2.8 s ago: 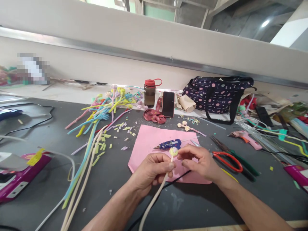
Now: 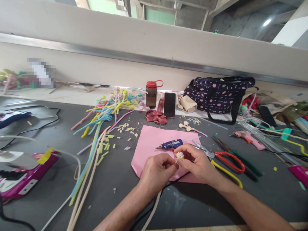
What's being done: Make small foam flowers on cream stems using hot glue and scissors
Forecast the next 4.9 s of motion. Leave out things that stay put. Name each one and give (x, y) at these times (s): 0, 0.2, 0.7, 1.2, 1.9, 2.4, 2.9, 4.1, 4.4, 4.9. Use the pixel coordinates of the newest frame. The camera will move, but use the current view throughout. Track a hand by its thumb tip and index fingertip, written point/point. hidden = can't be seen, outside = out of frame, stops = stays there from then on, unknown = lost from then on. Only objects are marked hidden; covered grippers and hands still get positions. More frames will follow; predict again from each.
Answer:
small flower on cream stem: (160, 192) (159, 193) (163, 182) (173, 181) (181, 184) (178, 186) (171, 186) (158, 188) (158, 189) (165, 189)
left hand: (177, 164)/(176, 170) (176, 165)/(175, 170) (173, 155)/(166, 159) (170, 154)/(168, 158) (175, 157)/(172, 161) (175, 157)/(171, 162) (176, 158)/(170, 163) (175, 158)/(168, 162) (179, 161)/(171, 164) (177, 159)/(175, 168)
right hand: (179, 161)/(175, 155) (179, 163)/(176, 149) (175, 165)/(175, 162) (167, 166)/(168, 169) (175, 153)/(175, 153) (177, 153)/(176, 155) (178, 154)/(177, 157) (180, 153)/(179, 157) (177, 153)/(173, 152) (177, 153)/(173, 154)

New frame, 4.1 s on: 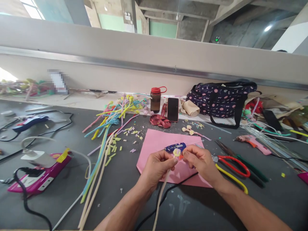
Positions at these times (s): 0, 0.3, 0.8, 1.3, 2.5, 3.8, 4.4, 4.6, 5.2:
small flower on cream stem: (163, 187) (163, 189) (170, 189) (173, 187) (181, 187) (177, 182) (148, 186) (149, 196) (157, 196)
left hand: (179, 159)/(173, 163) (182, 163)/(175, 165) (180, 160)/(179, 169) (176, 155)/(174, 161) (174, 154)/(176, 158) (163, 146)/(164, 147) (141, 139)/(142, 140) (144, 145)/(146, 146) (155, 153)/(157, 156)
right hand: (183, 154)/(182, 159) (180, 155)/(177, 154) (180, 155)/(177, 156) (174, 165)/(174, 167) (173, 168)/(173, 177) (203, 227)/outside (224, 170)/(226, 178) (207, 172)/(208, 178) (175, 173)/(178, 179)

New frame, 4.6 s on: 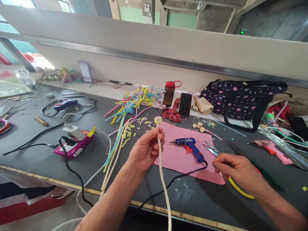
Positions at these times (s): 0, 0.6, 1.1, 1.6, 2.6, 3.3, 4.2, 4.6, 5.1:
small flower on cream stem: (161, 173) (166, 177) (165, 172) (168, 169) (168, 173) (168, 175) stops
short yellow-green foam strip: hidden hidden hidden hidden (139, 139) (142, 148) stops
left hand: (159, 130)/(160, 131) (166, 141)/(168, 144) (165, 142)/(167, 145) (166, 143)/(167, 147) (167, 144)/(168, 148) (166, 143)/(169, 147) stops
right hand: (215, 166)/(216, 172) (183, 161)/(186, 167) (171, 148)/(173, 154) (139, 130)/(141, 133) (139, 134)/(138, 135) (143, 132)/(142, 137) (137, 135)/(133, 137) (135, 136)/(134, 137) (167, 142)/(162, 143)

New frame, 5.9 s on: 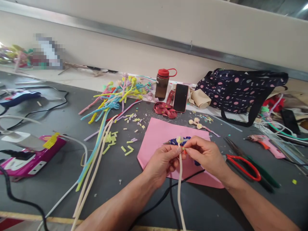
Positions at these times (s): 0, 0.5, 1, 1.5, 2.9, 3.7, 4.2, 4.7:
small flower on cream stem: (180, 183) (177, 187) (178, 188) (177, 188) (174, 187) (172, 185) (171, 184) (172, 182)
blue hot glue gun: (185, 141) (185, 141) (185, 141) (185, 141) (185, 141) (216, 131) (230, 150) (221, 161)
small yellow-green foam piece: (184, 149) (183, 151) (184, 151) (182, 150) (181, 149) (176, 147) (174, 145) (173, 144)
left hand: (182, 147)/(184, 156) (183, 150)/(182, 160) (184, 151)/(182, 160) (181, 150)/(181, 160) (179, 149)/(179, 161) (175, 147)/(176, 159) (173, 145)/(174, 155) (172, 144)/(173, 152)
right hand: (187, 150)/(184, 150) (184, 152)/(185, 154) (184, 151)/(186, 155) (185, 145)/(186, 152) (201, 146)/(203, 152) (213, 138)/(211, 138) (218, 158)/(213, 147) (209, 173)/(204, 159)

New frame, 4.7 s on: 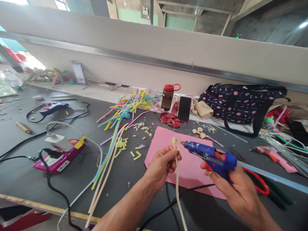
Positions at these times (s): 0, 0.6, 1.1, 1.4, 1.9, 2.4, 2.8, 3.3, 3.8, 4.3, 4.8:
small flower on cream stem: (177, 184) (177, 183) (177, 184) (176, 183) (176, 183) (176, 183) (175, 183) (173, 182) (177, 186) (180, 191) (178, 192)
blue hot glue gun: (217, 159) (215, 159) (214, 160) (212, 161) (212, 160) (211, 161) (211, 161) (211, 146) (192, 153) (190, 150) (190, 150)
small yellow-green foam piece: (178, 149) (179, 151) (180, 150) (179, 150) (180, 150) (179, 150) (180, 150) (174, 146) (184, 156) (191, 165) (191, 166)
left hand: (177, 149)/(178, 157) (179, 150)/(179, 158) (179, 151)/(179, 159) (178, 150)/(179, 158) (179, 150)/(179, 160) (178, 150)/(178, 159) (178, 150)/(178, 159) (174, 146)/(175, 155) (182, 154)/(182, 164) (190, 163)/(189, 173) (192, 166)/(189, 175)
right hand: (211, 176)/(206, 163) (210, 176)/(209, 155) (209, 176)/(205, 159) (210, 178)/(205, 158) (209, 176)/(205, 164) (209, 178)/(204, 162) (208, 177)/(204, 164) (211, 154)/(207, 153) (198, 155)/(197, 154) (196, 167)/(193, 166) (198, 170)/(193, 170)

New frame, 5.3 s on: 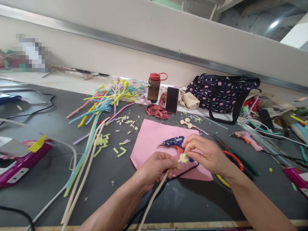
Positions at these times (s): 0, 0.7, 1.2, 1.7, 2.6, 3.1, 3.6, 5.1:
small flower on cream stem: (159, 187) (156, 190) (155, 191) (155, 191) (156, 187) (162, 184) (169, 184) (166, 185)
small yellow-green foam piece: (185, 158) (185, 164) (185, 164) (185, 165) (184, 162) (184, 155) (181, 155) (178, 148)
left hand: (179, 163)/(180, 171) (180, 166)/(181, 174) (180, 166)/(183, 174) (180, 166)/(183, 173) (180, 163)/(180, 171) (179, 158)/(180, 166) (181, 164)/(178, 166) (176, 154)/(178, 159)
right hand: (188, 152)/(187, 157) (186, 159)/(186, 163) (187, 160)/(187, 164) (186, 160)/(188, 164) (193, 152)/(184, 152) (199, 144)/(192, 141) (195, 147)/(189, 144) (195, 153)/(192, 152)

